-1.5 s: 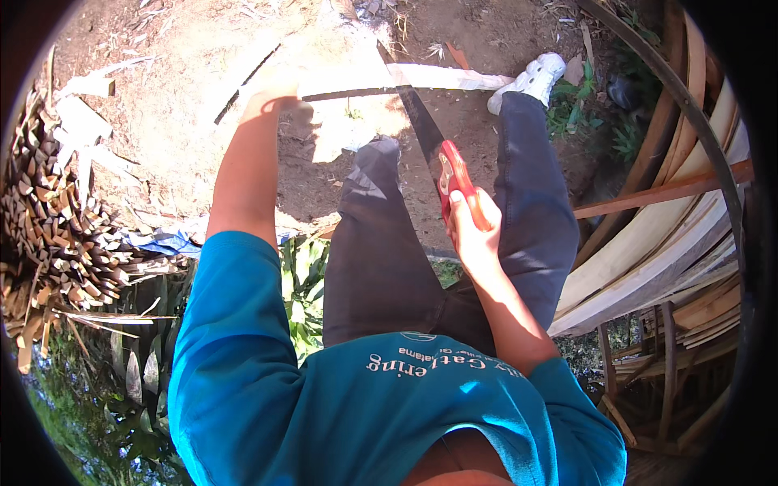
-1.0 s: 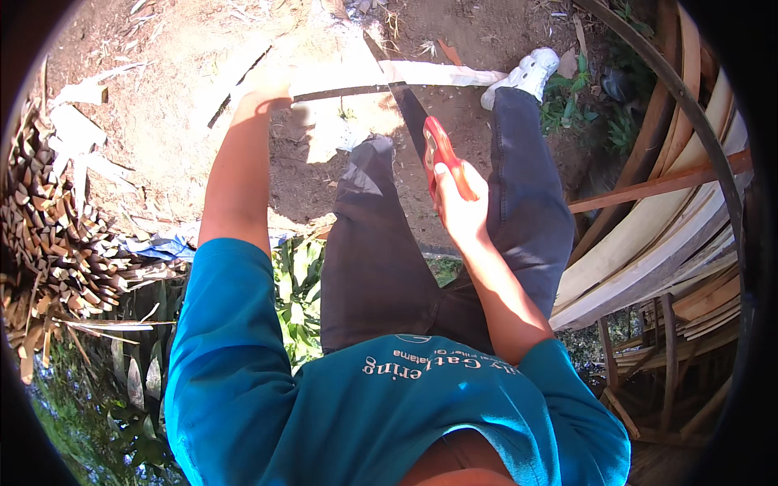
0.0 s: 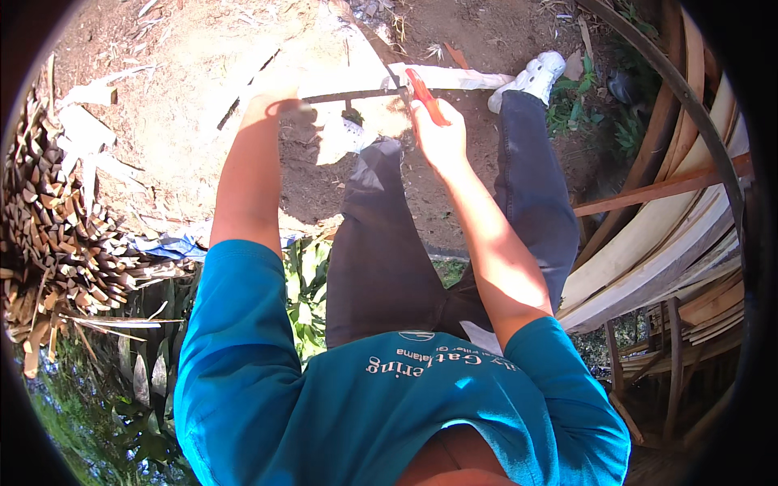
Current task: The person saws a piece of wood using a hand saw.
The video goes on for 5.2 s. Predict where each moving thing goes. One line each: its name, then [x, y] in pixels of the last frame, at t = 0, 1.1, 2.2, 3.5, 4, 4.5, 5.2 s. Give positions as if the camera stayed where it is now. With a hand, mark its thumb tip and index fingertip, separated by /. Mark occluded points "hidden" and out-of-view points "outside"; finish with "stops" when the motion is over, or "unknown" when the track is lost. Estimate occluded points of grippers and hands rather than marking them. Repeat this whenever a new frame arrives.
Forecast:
hand saw with red handle: [400, 80] [410, 85] [413, 93] [443, 146] [439, 139] [436, 136] [458, 162]
long pale wood strip: hidden [372, 79] [371, 78] [366, 71] [369, 74] [377, 79] [366, 62]
right hand: [418, 110]/[418, 120] [429, 108]/[428, 121] [434, 117]/[433, 130] [471, 179]/[467, 191] [462, 178]/[459, 190] [453, 170]/[452, 181] [486, 198]/[483, 208]

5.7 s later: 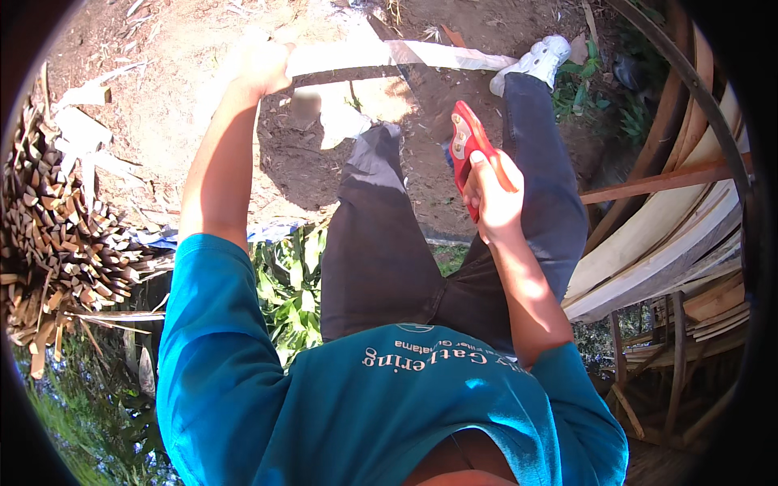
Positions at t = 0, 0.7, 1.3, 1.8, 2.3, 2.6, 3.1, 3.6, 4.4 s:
hand saw with red handle: [442, 124] [407, 76] [444, 132] [410, 112] [395, 105] [393, 106] [388, 91] [383, 93] [372, 66]
left hand: [281, 72]/[292, 50] [288, 71]/[294, 52] [277, 63]/[290, 42] [288, 71]/[288, 43] [353, 59]/[348, 46] [356, 61]/[354, 48] [360, 61]/[354, 55] stops
right hand: [470, 146]/[467, 160] [436, 100]/[432, 110] [471, 170]/[473, 188] [427, 147]/[428, 159] [414, 143]/[415, 156] [408, 145]/[411, 160] [402, 133]/[406, 147] [381, 137]/[385, 150] [377, 101]/[383, 114]

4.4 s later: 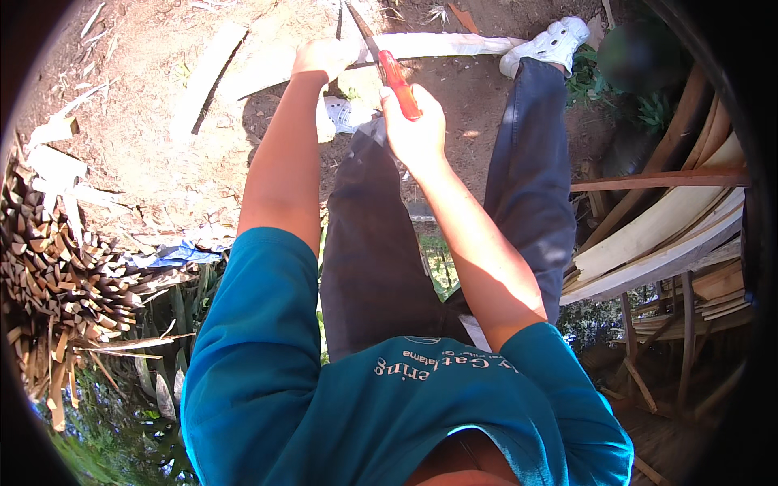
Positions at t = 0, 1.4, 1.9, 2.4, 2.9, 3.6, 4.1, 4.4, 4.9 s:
hand saw with red handle: [378, 58] [416, 131] [408, 106] [409, 105] [408, 108] [389, 55] [386, 51] [416, 136] [413, 142]
left hand: [351, 52]/[345, 50] [350, 51]/[346, 45] [349, 49]/[340, 45] [349, 51]/[344, 44] [346, 49]/[332, 47] [345, 48]/[339, 38] [351, 50]/[344, 42] [344, 51]/[330, 48] [344, 42]/[341, 33]
right hand: [389, 102]/[398, 117] [423, 197]/[428, 210] [415, 161]/[420, 170] [415, 159]/[419, 170] [415, 162]/[421, 174] [397, 90]/[400, 103] [396, 99]/[399, 111] [420, 196]/[426, 208] [417, 202]/[423, 215]

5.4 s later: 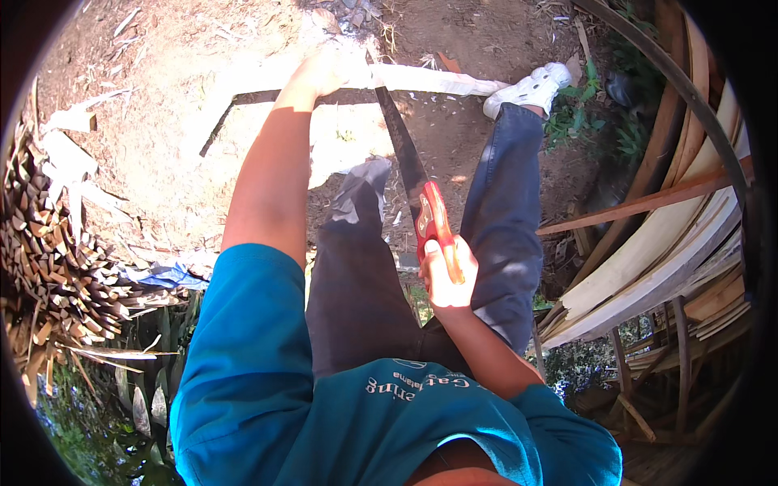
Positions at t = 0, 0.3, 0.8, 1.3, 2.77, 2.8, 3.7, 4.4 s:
hand saw with red handle: [415, 177] [384, 115] [413, 124] [426, 116] [467, 148] [468, 152] [432, 133] [436, 133]
long pale wood strip: [359, 75] [366, 79] [369, 83] [371, 88] [371, 86] [371, 87] [374, 99] [368, 91]
left hand: [349, 72]/[346, 64] [350, 85]/[342, 77] [346, 91]/[341, 71] [347, 108]/[345, 88] [346, 102]/[346, 80] [346, 101]/[346, 80] [335, 113]/[337, 94] [331, 107]/[328, 86]
right hand: [426, 242]/[428, 252] [393, 173]/[399, 180] [431, 171]/[431, 176] [454, 150]/[454, 127] [494, 215]/[490, 192] [495, 219]/[491, 197] [457, 175]/[456, 149] [451, 179]/[456, 151]

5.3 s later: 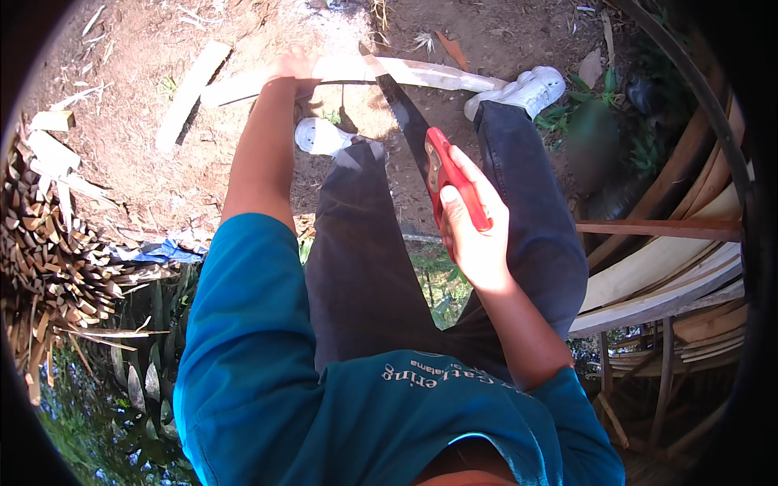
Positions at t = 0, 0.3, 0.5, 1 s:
hand saw with red handle: [418, 136] [434, 133] [445, 127] [480, 100]
long pale wood strip: [348, 68] [353, 69] [353, 70] [370, 58]
left hand: [318, 80]/[310, 58] [328, 75]/[302, 64] [329, 75]/[301, 66] [350, 70]/[334, 84]
right hand: [443, 194]/[449, 157] [461, 191]/[466, 153] [472, 183]/[475, 146] [508, 158]/[508, 115]

